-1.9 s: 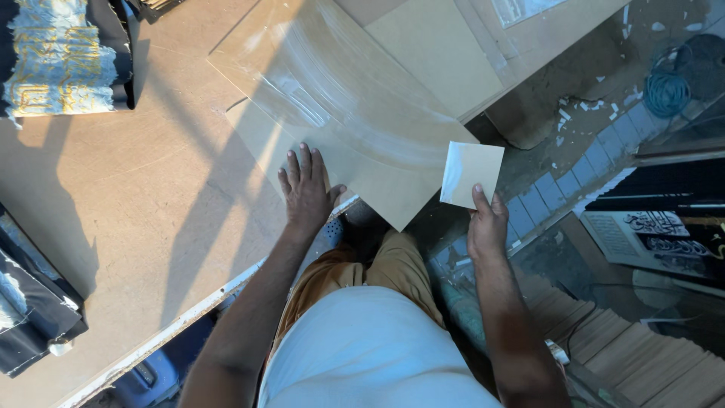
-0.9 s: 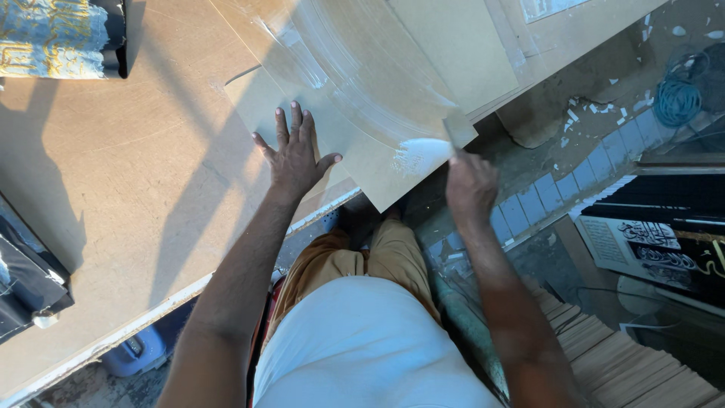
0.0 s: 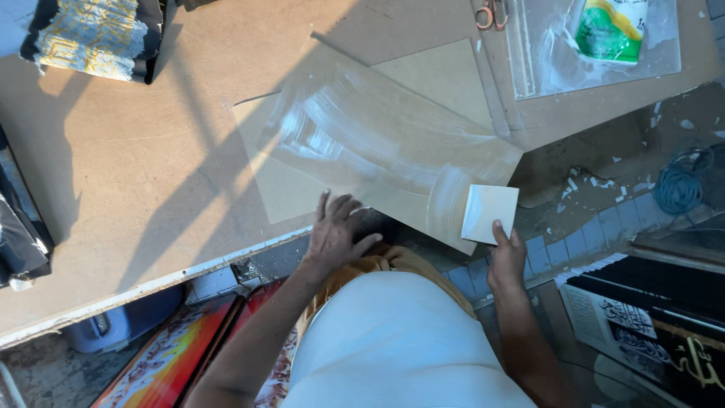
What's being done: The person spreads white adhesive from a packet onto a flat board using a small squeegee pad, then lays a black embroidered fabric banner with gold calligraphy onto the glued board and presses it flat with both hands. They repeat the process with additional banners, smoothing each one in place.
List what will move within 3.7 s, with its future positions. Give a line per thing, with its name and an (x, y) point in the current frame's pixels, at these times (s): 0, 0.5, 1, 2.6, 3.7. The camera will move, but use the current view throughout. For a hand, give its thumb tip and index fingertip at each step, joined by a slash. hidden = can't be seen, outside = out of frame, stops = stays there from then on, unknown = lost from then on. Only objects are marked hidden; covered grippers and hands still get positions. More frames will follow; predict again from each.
glue-coated brown board: (385, 147) (376, 135) (369, 141) (369, 139) (354, 134)
small square squeegee pad: (489, 214) (492, 145) (428, 207) (573, 97) (573, 97)
left hand: (378, 238)/(362, 208) (300, 198)/(257, 178) (303, 235)/(270, 206) (295, 218)/(267, 191) (283, 212)/(247, 200)
right hand: (498, 221)/(495, 215) (504, 152)/(497, 149) (448, 223)/(438, 208) (493, 153)/(512, 141) (482, 146)/(493, 109)

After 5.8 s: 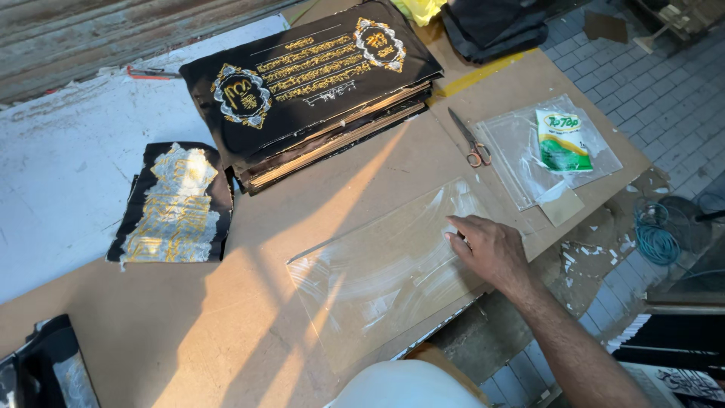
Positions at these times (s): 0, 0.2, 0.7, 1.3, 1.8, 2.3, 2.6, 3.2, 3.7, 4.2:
bundle of black embroidered banners: (43, 368) (30, 401) outside outside outside outside outside outside outside outside
right hand: (451, 237)/(451, 219) (433, 249)/(433, 232) (380, 295)/(377, 277) (365, 305)/(361, 288) (359, 312)/(355, 292) (364, 314)/(361, 295) (364, 312)/(359, 292) (353, 327)/(349, 305) (352, 342)/(346, 318) (349, 344)/(342, 322)

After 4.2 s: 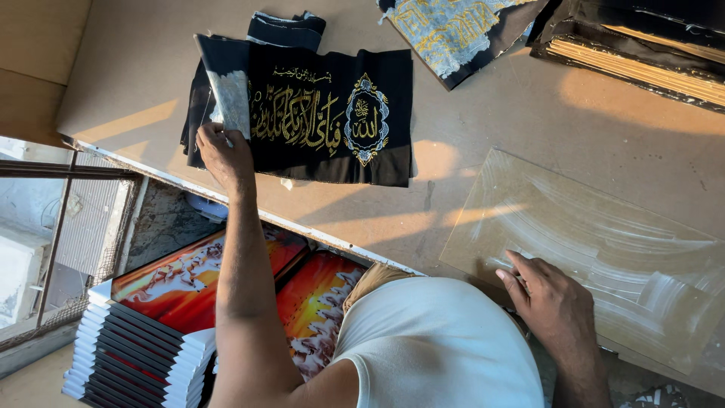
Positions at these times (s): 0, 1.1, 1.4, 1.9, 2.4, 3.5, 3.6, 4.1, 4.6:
black banner with gold and white calligraphy: hidden hidden hidden hidden (278, 91) (422, 182) (423, 194) (636, 373) outside
bundle of black embroidered banners: (300, 113) (301, 115) (284, 115) (303, 117) (312, 111) stops
folded black banner with white backing: hidden (285, 110) (285, 110) (285, 110) (285, 110) (241, 130) (265, 163) stops
left hand: (229, 127)/(225, 125) (220, 112)/(212, 101) (185, 117)/(178, 114) (231, 134)/(223, 136) (305, 142)/(300, 142) (214, 133)/(172, 118) (280, 127)/(220, 91) (463, 225)/(469, 216) (437, 346)/(442, 332)
right hand: (502, 275)/(511, 256) (488, 268)/(496, 249) (488, 279)/(496, 258) (491, 283)/(499, 263) (479, 264)/(487, 239) (544, 211)/(547, 212) (555, 234)/(561, 225) outside outside

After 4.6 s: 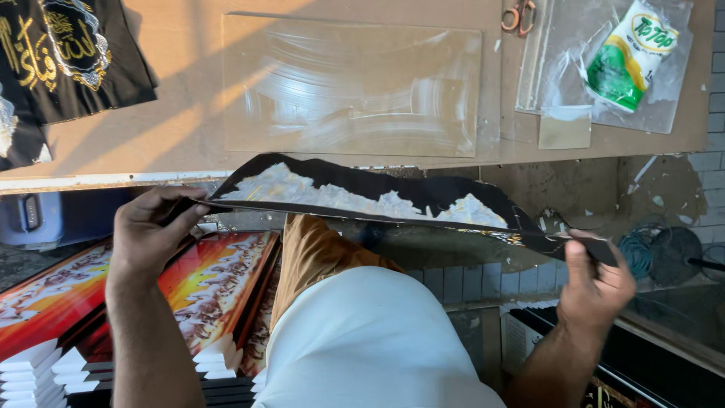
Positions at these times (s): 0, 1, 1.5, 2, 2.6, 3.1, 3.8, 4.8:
black banner with gold and white calligraphy: (374, 202) (348, 162) (355, 100) (354, 94) (355, 73) (356, 76) (350, 103) (369, 78)
left hand: (200, 212)/(197, 195) (192, 122)/(187, 121) (225, 33)/(218, 38) (217, 32)/(217, 33) (196, 12)/(195, 7) (193, 11)/(194, 11) (209, 84)/(208, 87) (198, 35)/(210, 41)
right hand: (574, 246)/(579, 241) (501, 135)/(504, 133) (483, 54)/(487, 56) (490, 47)/(493, 47) (509, 28)/(513, 26) (508, 30)/(510, 33) (493, 98)/(485, 97) (493, 76)/(491, 68)

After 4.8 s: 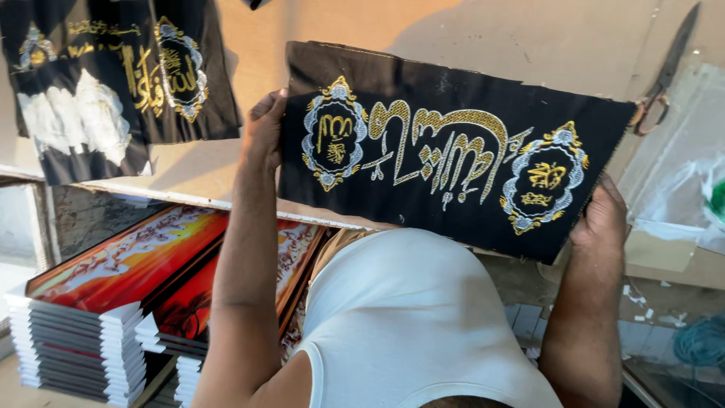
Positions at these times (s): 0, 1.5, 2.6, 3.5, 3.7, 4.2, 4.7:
black banner with gold and white calligraphy: (442, 150) (429, 153) stops
left hand: (283, 89)/(293, 92) (360, 121)/(325, 75) (341, 148)/(308, 100) (357, 115)/(322, 65) (358, 118)/(322, 66) (358, 119)/(321, 65) (339, 150)/(307, 107)
right hand: (584, 171)/(585, 159) (517, 163)/(574, 134) (515, 193)/(572, 166) (521, 154)/(584, 125) (493, 144)/(568, 125) (530, 147)/(596, 119) (504, 194)/(561, 168)

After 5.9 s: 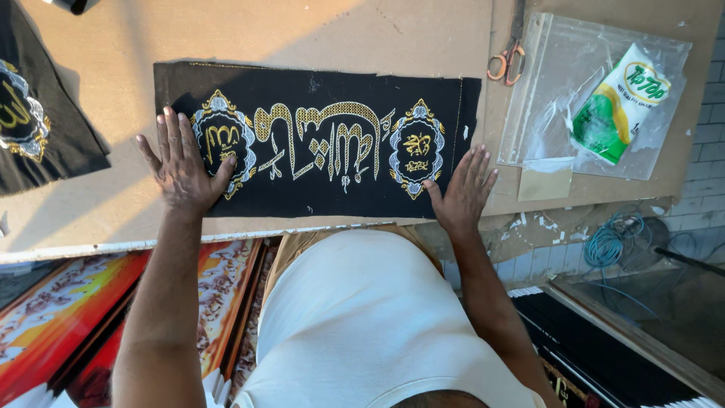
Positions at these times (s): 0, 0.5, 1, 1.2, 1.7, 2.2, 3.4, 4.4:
black banner with gold and white calligraphy: (319, 142) (319, 142) (319, 142) (319, 142) (319, 142) (319, 142) (319, 142) (317, 182)
left hand: (234, 157)/(179, 116) (338, 169)/(311, 127) (228, 184)/(176, 152) (227, 184)/(177, 153) (227, 188)/(178, 156) (236, 197)/(172, 161) (396, 182)/(363, 138) (306, 255)/(258, 272)
right hand: (425, 180)/(474, 151) (355, 168)/(387, 120) (320, 159)/(346, 107) (199, 141)/(188, 88) (154, 133)/(138, 75) (182, 181)/(156, 140) (409, 175)/(438, 127) (439, 233)/(432, 222)

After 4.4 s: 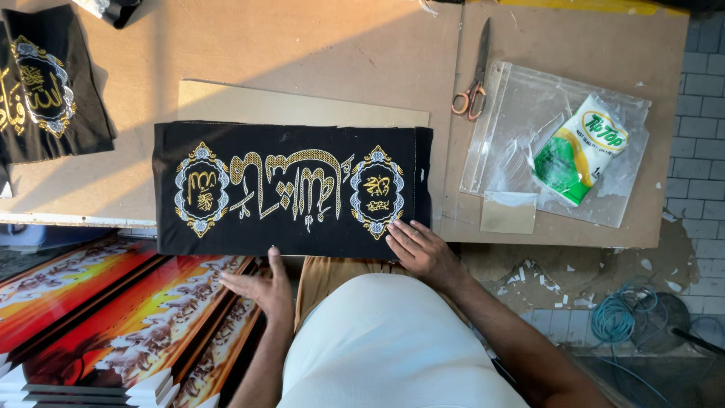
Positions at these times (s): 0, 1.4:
black banner with gold and white calligraphy: (292, 189) outside
left hand: (268, 252)/(223, 264) outside
right hand: (396, 248)/(390, 237) (482, 282)/(498, 282)

